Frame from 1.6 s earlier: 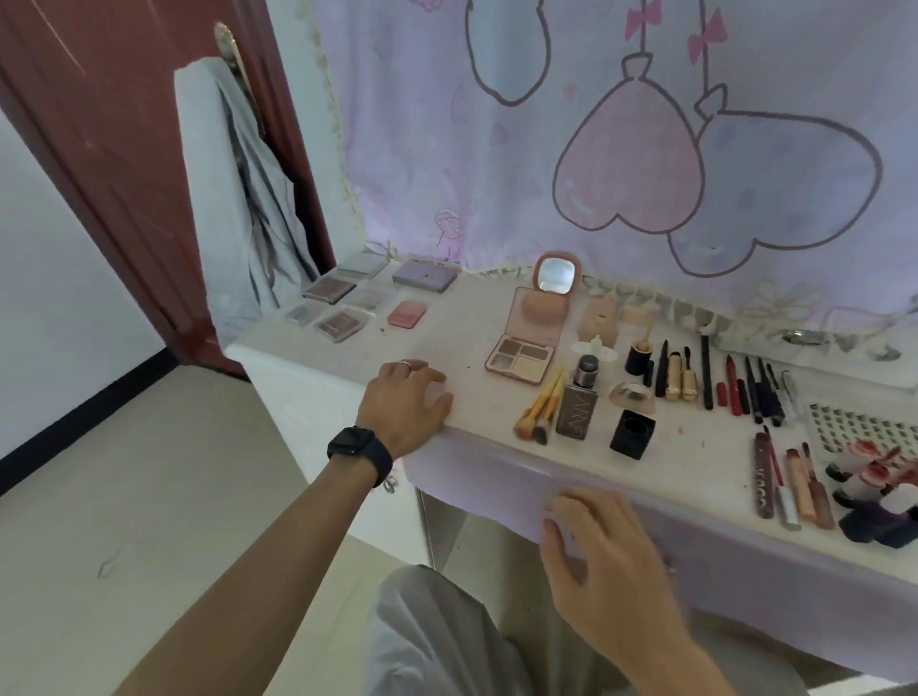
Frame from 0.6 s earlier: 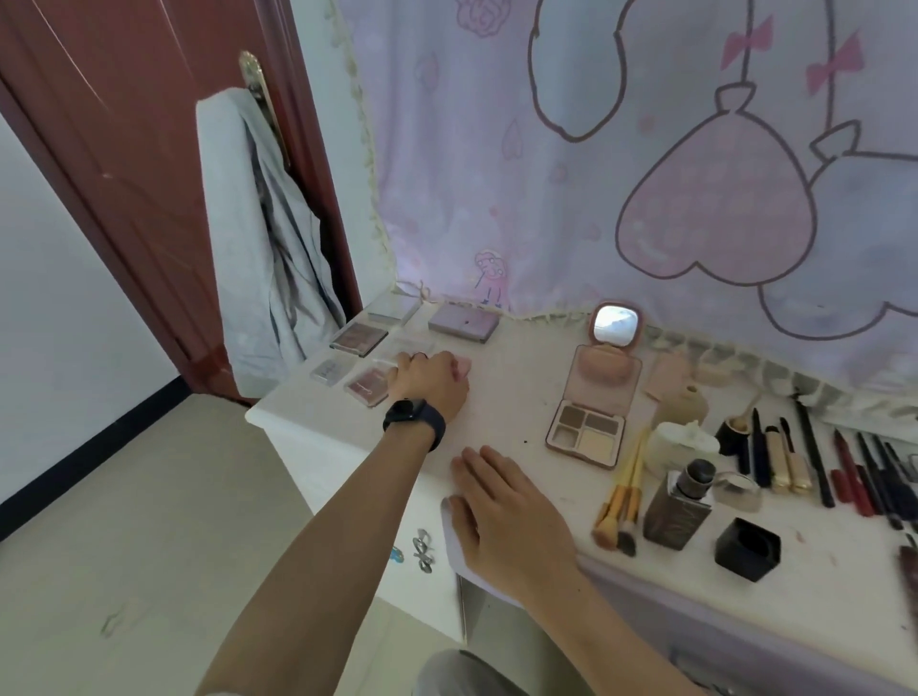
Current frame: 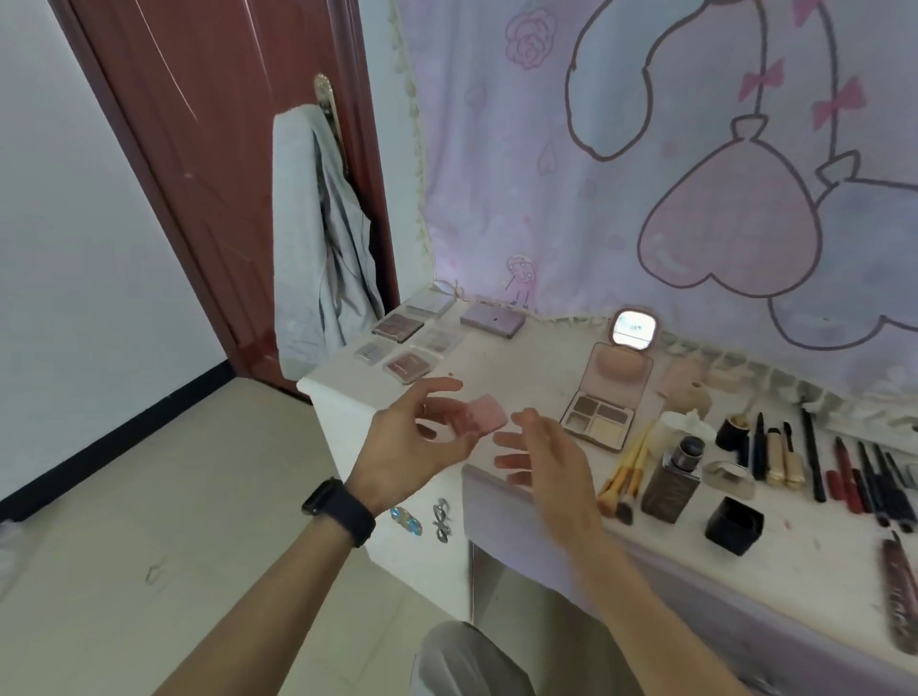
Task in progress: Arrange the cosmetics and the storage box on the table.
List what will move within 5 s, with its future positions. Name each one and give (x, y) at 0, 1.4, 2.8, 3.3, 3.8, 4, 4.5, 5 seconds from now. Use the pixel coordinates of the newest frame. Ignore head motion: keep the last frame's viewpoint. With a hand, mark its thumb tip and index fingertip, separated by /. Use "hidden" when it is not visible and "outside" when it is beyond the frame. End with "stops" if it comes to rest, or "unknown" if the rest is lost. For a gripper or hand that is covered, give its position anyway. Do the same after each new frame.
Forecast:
small pink blush compact: (483, 415) (560, 516) (488, 538) (499, 492) (569, 460) (572, 462) (575, 466) (576, 468)
left hand: (474, 437)/(463, 388) (557, 533)/(565, 495) (493, 560)/(506, 515) (518, 517)/(510, 481) (579, 467)/(552, 435) (589, 465)/(557, 433) (594, 468)/(557, 435) (556, 463)/(543, 444)
right hand: (522, 412)/(507, 419) (565, 537)/(556, 503) (538, 501)/(508, 537) (587, 571)/(576, 552) (747, 625)/(794, 580) (752, 626)/(783, 584) (741, 633)/(779, 581) (759, 643)/(776, 584)

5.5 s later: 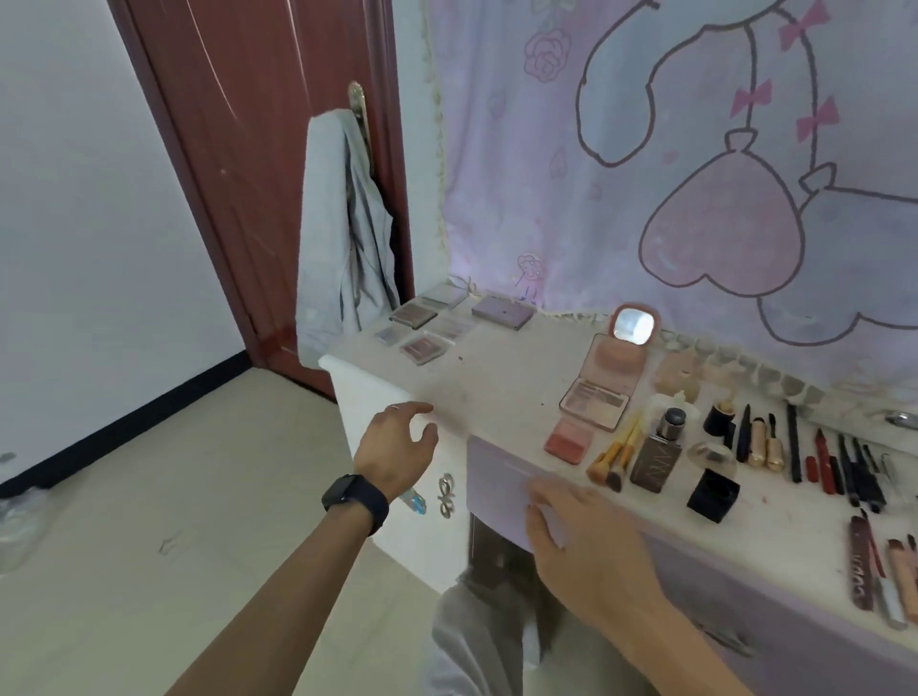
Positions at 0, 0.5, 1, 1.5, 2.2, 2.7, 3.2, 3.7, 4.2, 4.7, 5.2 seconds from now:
clear-cased red-brown eyeshadow quad: (423, 347) (423, 347) (407, 348) (424, 382) (495, 426) (506, 430) (493, 430) (490, 432) (490, 432) (489, 434) (475, 403)
left hand: (429, 423)/(430, 405) (415, 365)/(406, 338) (417, 351)/(402, 342) (421, 404)/(410, 350) (509, 454)/(500, 390) (518, 462)/(511, 402) (487, 418)/(501, 423) (492, 426)/(489, 407) (491, 456)/(495, 394) (486, 418)/(489, 400) (474, 409)/(480, 390)
right hand: (531, 499)/(524, 468) (435, 407)/(444, 381) (439, 407)/(449, 391) (447, 367)/(443, 371) (506, 420)/(496, 434) (508, 429)/(503, 429) (489, 462)/(495, 407) (485, 439)/(491, 403) (495, 414)/(480, 415) (488, 428)/(486, 411) (482, 412)/(471, 391)

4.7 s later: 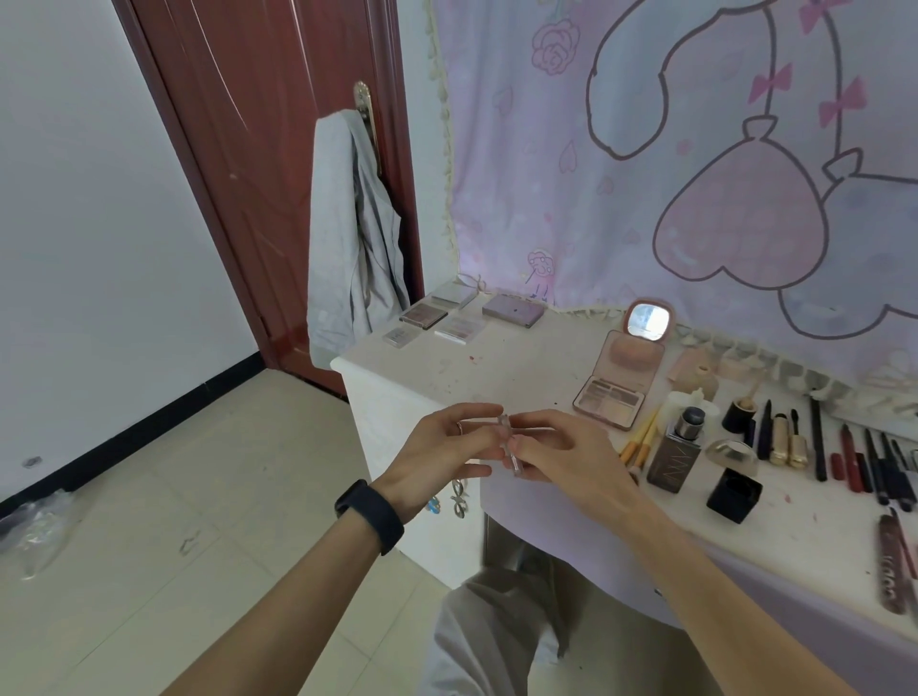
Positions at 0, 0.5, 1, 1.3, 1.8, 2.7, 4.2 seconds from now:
clear-cased red-brown eyeshadow quad: (509, 443) (495, 412) (488, 410) (487, 420) (483, 419) (462, 439) (539, 350)
left hand: (507, 428)/(508, 408) (494, 418)/(499, 398) (490, 411)/(496, 400) (492, 416)/(489, 394) (484, 422)/(489, 382) (478, 465)/(469, 393) (563, 356)/(530, 336)
right hand: (508, 437)/(506, 420) (502, 422)/(490, 400) (498, 414)/(480, 401) (491, 431)/(473, 394) (493, 431)/(468, 391) (514, 393)/(484, 401) (722, 504)/(778, 479)

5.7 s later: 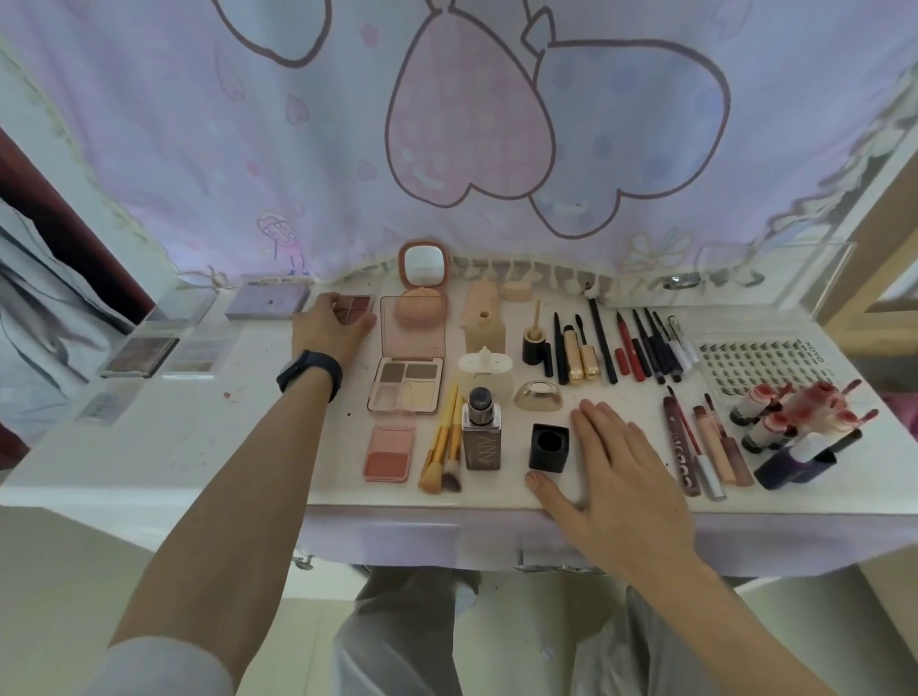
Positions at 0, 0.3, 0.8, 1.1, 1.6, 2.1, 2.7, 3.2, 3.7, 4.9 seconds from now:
clear-cased pale multi-shade eyeshadow palette: (195, 357) (195, 357) (195, 357) (195, 357) (195, 357) (158, 387) (196, 506) (312, 551) (336, 583) (261, 551)
left hand: (373, 310)/(341, 299) (356, 332)/(342, 312) (253, 438)/(251, 408) (204, 440)/(195, 409) (204, 367)/(185, 356) (179, 386)/(142, 386) (195, 556)/(145, 473) (344, 581)/(286, 488) (379, 633)/(321, 526) (297, 589)/(259, 487)
right hand: (534, 468)/(582, 419) (543, 476)/(581, 407) (368, 557)/(358, 530) (262, 496)/(249, 470) (232, 483)/(248, 451) (237, 481)/(254, 451) (243, 430)/(239, 447) (335, 552)/(318, 553) (335, 560)/(330, 531) (380, 559)/(375, 551)

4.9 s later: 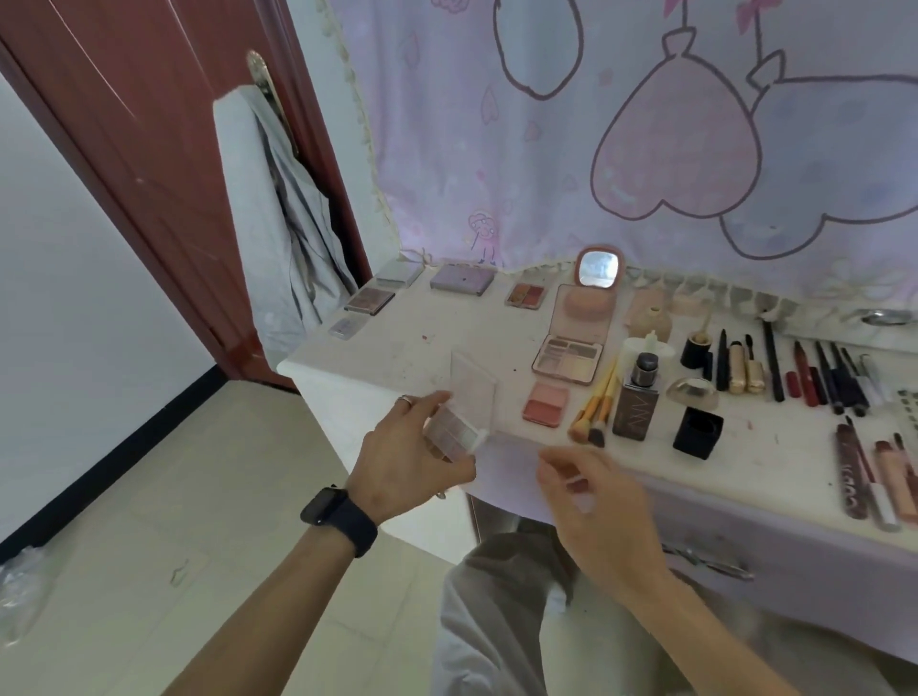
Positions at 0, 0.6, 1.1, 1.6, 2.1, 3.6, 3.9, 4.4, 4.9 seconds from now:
clear-cased pale multi-shade eyeshadow palette: (453, 429) (502, 353) stops
small clear compact with white powder: (347, 326) (347, 326) (347, 326) (347, 326) (347, 326) (448, 395) (491, 414) (532, 427) (530, 418)
left hand: (474, 462)/(455, 391) (511, 360)/(479, 349) (520, 349)/(489, 339) (490, 342)/(473, 333) (362, 384)/(363, 366) (454, 410)/(434, 364) (499, 437)/(489, 382) (535, 431)/(538, 406) (536, 430)/(532, 401)
right hand: (541, 457)/(532, 458) (620, 501)/(623, 455) (621, 497)/(623, 449) (617, 506)/(612, 467) (422, 419)/(412, 402) (458, 404)/(444, 404) (499, 405)/(488, 410) (529, 434)/(523, 410) (533, 431)/(528, 402)

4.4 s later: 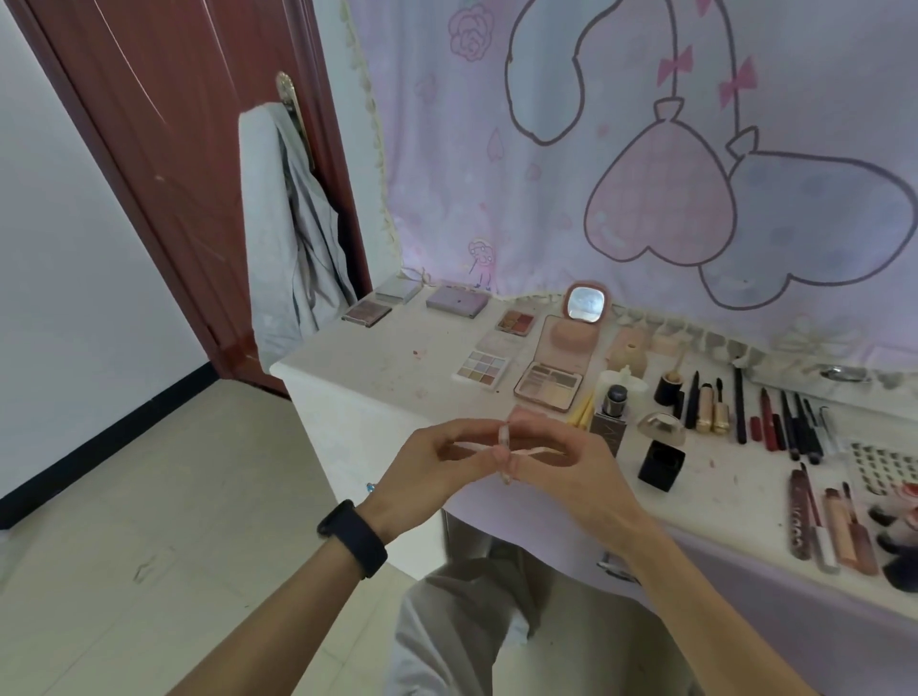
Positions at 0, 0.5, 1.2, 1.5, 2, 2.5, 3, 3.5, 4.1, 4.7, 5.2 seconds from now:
small clear compact with white powder: (503, 445) (503, 435) (479, 431) (470, 430) (454, 445) (449, 426) (452, 396) (470, 402) (457, 411) stops
left hand: (505, 448)/(510, 425) (504, 446)/(504, 420) (465, 435)/(455, 407) (438, 419)/(433, 383) (448, 419)/(436, 423) (469, 418)/(436, 397) (458, 407)/(441, 376) (480, 413)/(455, 417) (461, 425)/(437, 389) (463, 429)/(441, 393) (384, 420)/(387, 393)
right hand: (499, 450)/(495, 428) (502, 448)/(501, 420) (480, 438)/(491, 405) (491, 431)/(486, 421) (473, 450)/(473, 432) (461, 450)/(466, 432) (571, 527)/(572, 502) (588, 538)/(595, 496) (591, 540)/(594, 496) (599, 543)/(596, 500) (462, 464)/(459, 439)

